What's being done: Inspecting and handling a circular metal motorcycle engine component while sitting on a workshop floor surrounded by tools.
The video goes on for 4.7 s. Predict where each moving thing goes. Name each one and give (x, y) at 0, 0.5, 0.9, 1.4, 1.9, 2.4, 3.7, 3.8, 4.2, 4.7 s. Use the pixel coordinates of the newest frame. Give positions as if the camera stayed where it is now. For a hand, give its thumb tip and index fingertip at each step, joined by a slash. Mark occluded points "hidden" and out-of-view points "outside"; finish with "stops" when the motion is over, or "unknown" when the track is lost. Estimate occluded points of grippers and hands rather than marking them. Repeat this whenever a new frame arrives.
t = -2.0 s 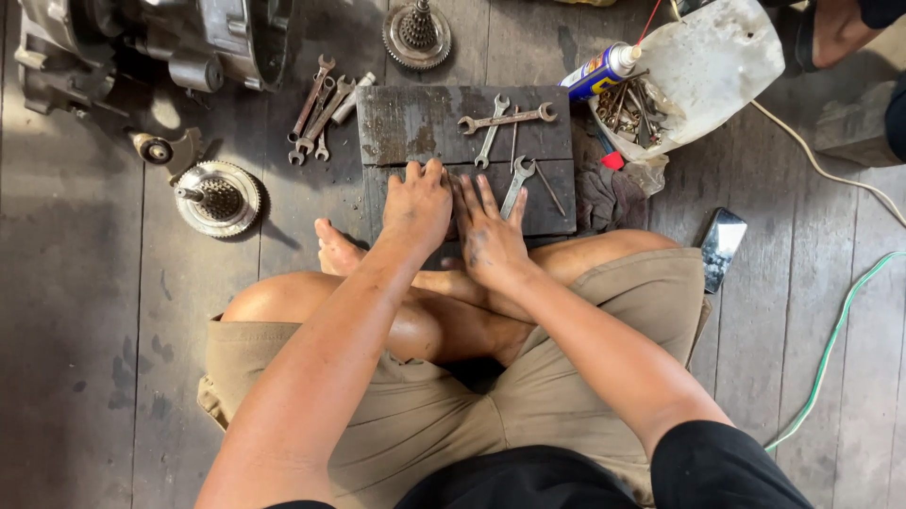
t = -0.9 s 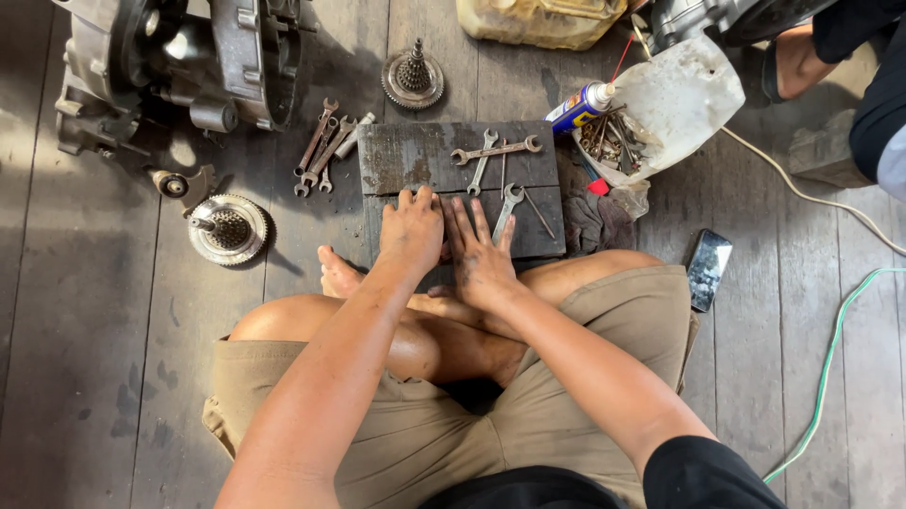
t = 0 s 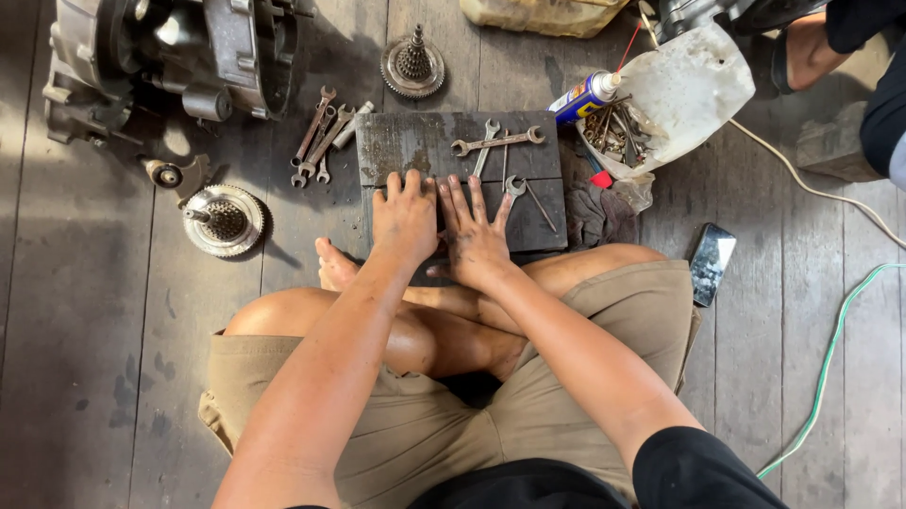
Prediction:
left hand: (428, 225)/(422, 182) (428, 225)/(424, 179) (425, 220)/(427, 182) (421, 217)/(430, 184) (417, 213)/(428, 181) (427, 228)/(426, 179) (429, 231)/(427, 181) (427, 222)/(429, 181) (419, 209)/(433, 183) (416, 205)/(427, 183)
right hand: (431, 274)/(445, 188) (429, 277)/(446, 187) (447, 266)/(450, 179) (469, 251)/(452, 195) (450, 256)/(444, 206) (429, 289)/(445, 210) (432, 293)/(454, 210) (428, 300)/(454, 214) (456, 289)/(461, 211) (459, 274)/(456, 209)

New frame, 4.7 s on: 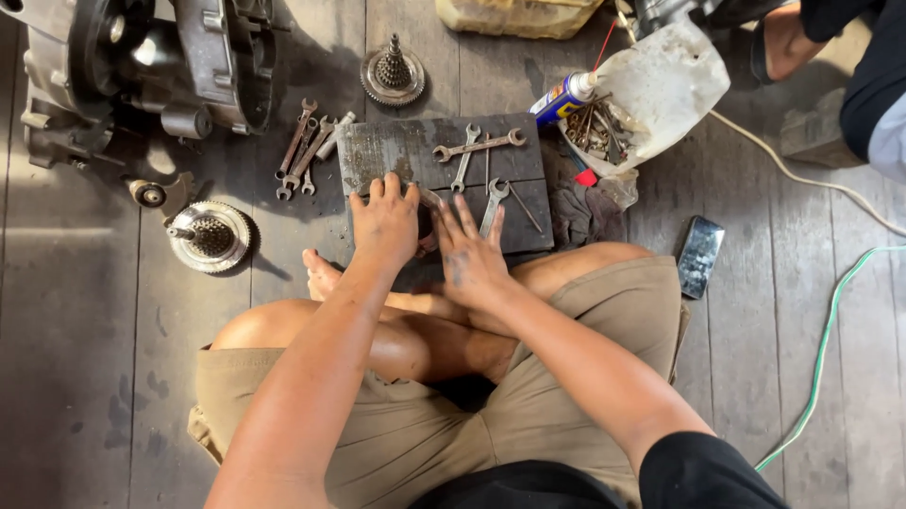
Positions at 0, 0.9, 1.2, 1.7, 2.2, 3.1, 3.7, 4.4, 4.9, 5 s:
round metal engine component: (425, 222) (421, 225) (422, 225) (424, 230) (424, 223) (413, 237) (418, 240) stops
left hand: (399, 212)/(410, 190) (399, 212)/(402, 191) (401, 210)/(402, 192) (401, 217)/(411, 194) (401, 224)/(401, 210) (388, 221)/(386, 209) (398, 229)/(400, 211) (396, 225)/(395, 223) stops
right hand: (447, 280)/(441, 214) (456, 266)/(434, 218) (425, 305)/(437, 232) (437, 294)/(439, 228) (426, 319)/(435, 232) (441, 288)/(425, 240) (433, 287)/(427, 220) (432, 283)/(423, 221) (413, 282)/(424, 206) (412, 284)/(423, 205)

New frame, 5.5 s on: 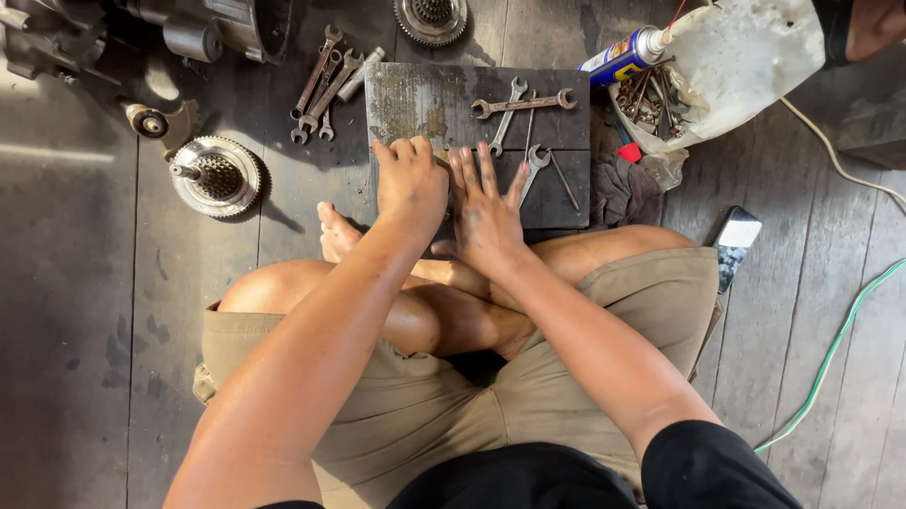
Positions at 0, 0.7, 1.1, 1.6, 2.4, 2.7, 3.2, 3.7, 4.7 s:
right hand: (433, 249)/(457, 159) (475, 225)/(458, 165) (446, 262)/(463, 172) (474, 232)/(459, 169) (456, 273)/(461, 191) (474, 229)/(451, 152) (472, 257)/(463, 169) (473, 250)/(463, 168) (470, 273)/(468, 185)

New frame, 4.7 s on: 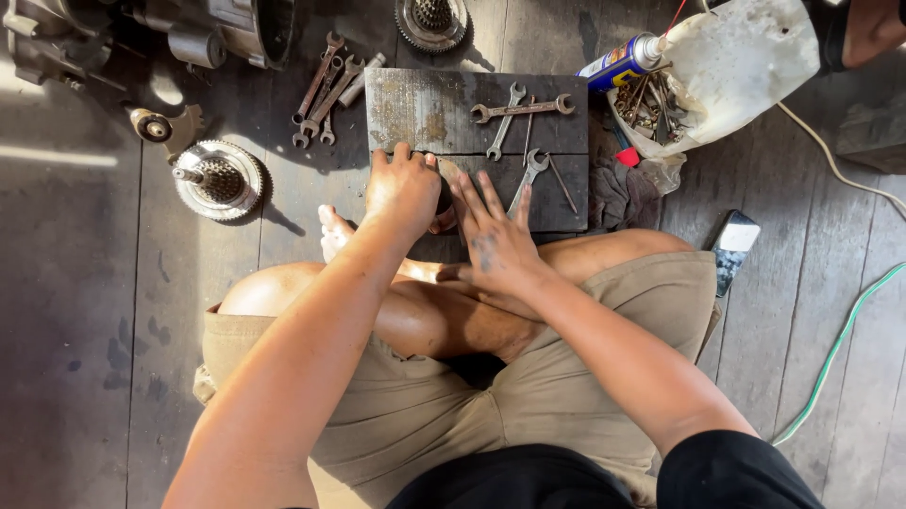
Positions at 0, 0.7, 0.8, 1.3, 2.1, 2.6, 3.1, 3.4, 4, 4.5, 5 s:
left hand: (424, 178)/(421, 173) (426, 174)/(422, 170) (427, 173)/(421, 167) (432, 169)/(427, 162) (431, 169)/(426, 159) (429, 167)/(426, 158) (427, 167)/(426, 154) (425, 170)/(423, 161) stops
right hand: (461, 274)/(457, 187) (464, 212)/(444, 146) (466, 211)/(447, 144) (465, 267)/(463, 179) (451, 265)/(462, 177) (470, 205)/(452, 143) (466, 239)/(456, 156) (464, 257)/(456, 171) (456, 269)/(460, 182) (463, 209)/(444, 146) (455, 250)/(447, 169)

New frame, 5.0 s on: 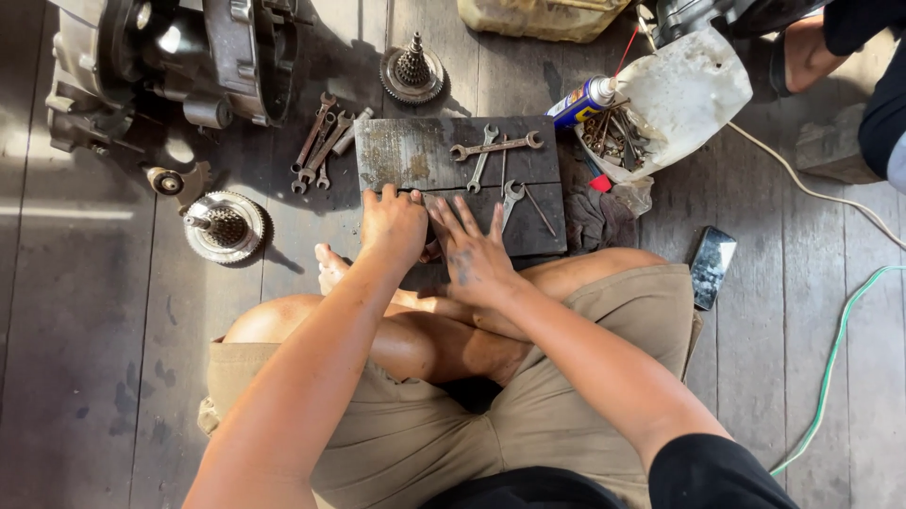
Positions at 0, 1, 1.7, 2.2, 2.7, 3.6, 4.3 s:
right hand: (446, 287)/(434, 213) (436, 306)/(438, 228) (420, 268)/(423, 196) (425, 275)/(425, 193) (432, 271)/(433, 202) (433, 269)/(432, 203) (429, 305)/(440, 222)

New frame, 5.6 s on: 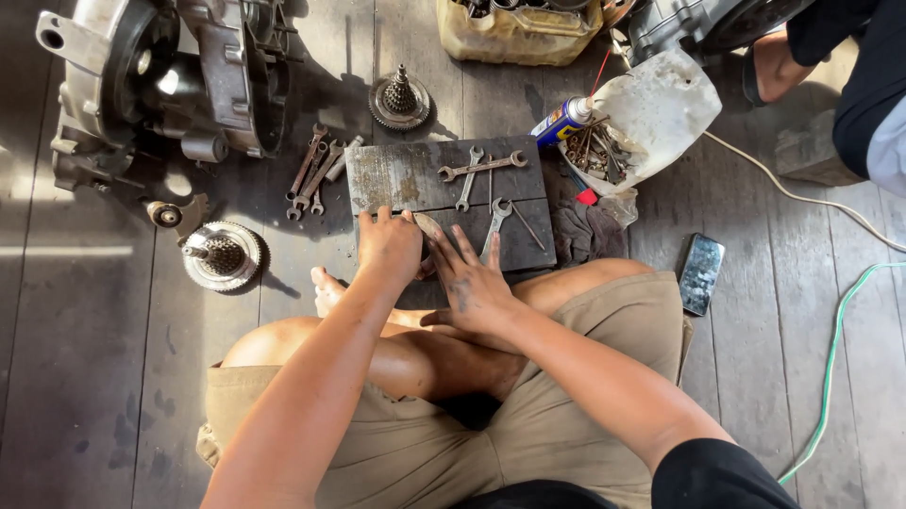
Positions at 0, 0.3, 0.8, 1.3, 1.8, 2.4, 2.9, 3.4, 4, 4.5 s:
left hand: (404, 233)/(403, 216) (404, 233)/(401, 216) (404, 234)/(401, 221) (404, 236)/(403, 232) (405, 234)/(402, 229) (406, 235)/(404, 230) (405, 235)/(404, 230) (407, 234)/(408, 233) (408, 236)/(409, 229) (409, 238)/(409, 240)
right hand: (429, 324)/(434, 245) (420, 290)/(420, 214) (418, 304)/(426, 228) (416, 294)/(420, 212) (419, 320)/(431, 241) (420, 311)/(430, 236) (424, 309)/(430, 232) (422, 304)/(426, 218) (412, 295)/(417, 204) (434, 332)/(438, 248)

